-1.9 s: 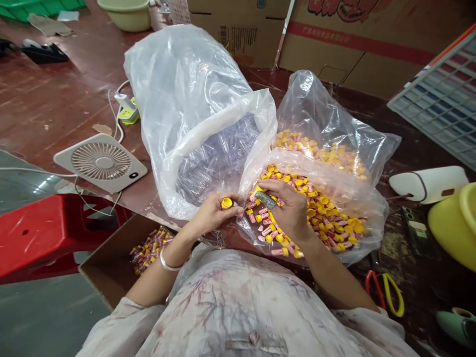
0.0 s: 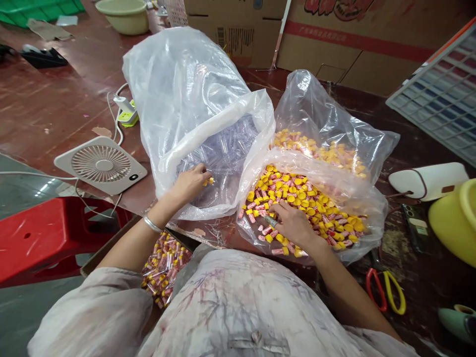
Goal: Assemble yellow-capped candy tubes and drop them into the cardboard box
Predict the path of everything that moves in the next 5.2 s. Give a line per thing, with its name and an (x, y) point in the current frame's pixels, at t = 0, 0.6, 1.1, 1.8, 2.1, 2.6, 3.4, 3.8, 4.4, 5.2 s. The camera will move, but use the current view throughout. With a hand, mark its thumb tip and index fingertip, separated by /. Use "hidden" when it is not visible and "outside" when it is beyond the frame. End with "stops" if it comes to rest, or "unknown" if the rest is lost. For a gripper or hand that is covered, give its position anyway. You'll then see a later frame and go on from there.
bunch of yellow-capped candy tubes: (210, 180) (232, 205) (193, 247) hidden hidden hidden hidden hidden hidden hidden
bunch of yellow-capped candy tubes: hidden hidden hidden hidden hidden hidden hidden hidden (242, 212) (213, 199)
left hand: (204, 180)/(211, 179) (249, 217)/(246, 215) (196, 272)/(200, 262) unknown
right hand: (280, 219)/(270, 212) (256, 207)/(249, 198) (279, 231)/(271, 217) (293, 243)/(282, 245) (281, 221)/(270, 215) (265, 222)/(253, 216) (271, 220)/(261, 210) (264, 206)/(258, 196) (246, 226)/(236, 202) (260, 208)/(249, 203)

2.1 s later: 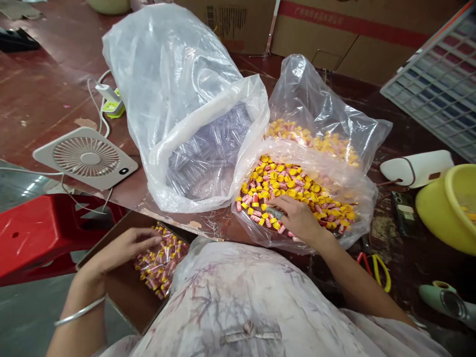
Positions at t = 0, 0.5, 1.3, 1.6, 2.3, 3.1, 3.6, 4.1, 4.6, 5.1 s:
bunch of yellow-capped candy tubes: hidden hidden hidden hidden (235, 203) (206, 192) (230, 199) (221, 176) (222, 181) (221, 186)
left hand: (167, 240)/(163, 244) (184, 180)/(191, 179) (201, 190)/(207, 180) (213, 193)/(215, 189) (250, 210)/(245, 205) (219, 195)/(218, 191) (243, 203)/(242, 206) (221, 181)/(226, 178) (219, 180)/(225, 181) (223, 191)/(221, 191)
right hand: (276, 211)/(264, 206) (260, 213)/(248, 207) (266, 211)/(255, 201) (258, 197)/(251, 187) (240, 217)/(229, 193) (254, 199)/(243, 195) (240, 215)/(237, 191) (266, 201)/(263, 180) (260, 212)/(252, 205) (263, 194)/(260, 182)

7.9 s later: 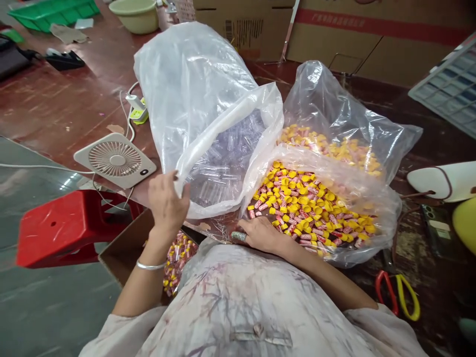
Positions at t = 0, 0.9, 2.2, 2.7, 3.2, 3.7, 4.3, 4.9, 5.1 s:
bunch of yellow-capped candy tubes: hidden hidden (220, 203) (243, 206) (214, 190) (219, 201) (221, 212) hidden hidden
left hand: (192, 185)/(182, 174) (243, 212)/(242, 205) (235, 206)/(236, 200) (256, 209)/(255, 211) (220, 192)/(214, 191) (231, 204)/(229, 199) (227, 224)/(226, 220) unknown
right hand: (239, 234)/(240, 229) (260, 200)/(260, 192) (266, 206)/(266, 196) (250, 219)/(248, 196) (279, 197)/(272, 195) (261, 196)/(260, 193) (242, 226)/(235, 199) (273, 215)/(266, 215) (275, 213)/(261, 204)

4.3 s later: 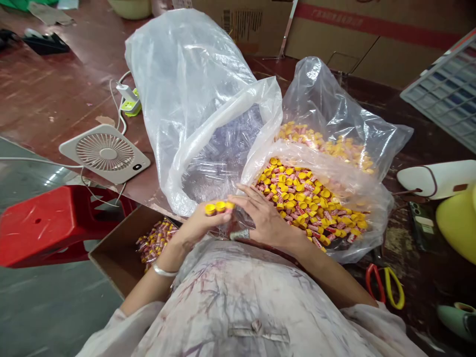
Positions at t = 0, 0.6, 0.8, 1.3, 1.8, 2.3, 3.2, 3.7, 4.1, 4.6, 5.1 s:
bunch of yellow-capped candy tubes: hidden hidden hidden (256, 193) (243, 198) (198, 196) (235, 203) (234, 201) (213, 180) (228, 205) (230, 206)
right hand: (240, 223)/(233, 195) (270, 211)/(263, 212) (273, 209)/(259, 201) (263, 198)/(262, 188) (247, 209)/(238, 191) (272, 194)/(263, 187) (257, 202)/(245, 197) (250, 214)/(246, 195) (263, 197)/(256, 198) (269, 197)/(249, 197) (273, 196)/(253, 197)

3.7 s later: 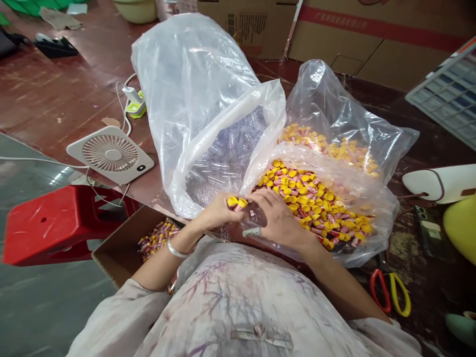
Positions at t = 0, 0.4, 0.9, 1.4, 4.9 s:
bunch of yellow-capped candy tubes: (237, 203) (216, 181) (232, 207) (234, 208) hidden
left hand: (245, 212)/(242, 207) (214, 185)/(218, 180) (240, 214)/(239, 212) (246, 218)/(244, 218) (151, 203)/(141, 207)
right hand: (253, 216)/(249, 197) (266, 199)/(259, 200) (273, 200)/(253, 199) (277, 199)/(257, 200) (406, 215)/(338, 199)

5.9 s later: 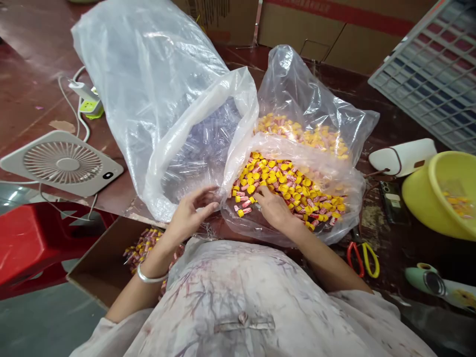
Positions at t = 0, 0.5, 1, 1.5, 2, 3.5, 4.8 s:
bunch of yellow-capped candy tubes: hidden (243, 209) (237, 201) (179, 181) (211, 204) (206, 200) hidden
left hand: (221, 203)/(219, 192) (238, 214)/(242, 204) (245, 211)/(243, 207) (173, 179)/(179, 178) (228, 211)/(228, 206) (220, 206)/(218, 201) (131, 228)/(129, 232)
right hand: (263, 203)/(254, 199) (260, 201)/(245, 201) (235, 212)/(229, 196) (265, 207)/(254, 205) (260, 203)/(245, 195) (246, 200)/(250, 191) (269, 209)/(256, 203)

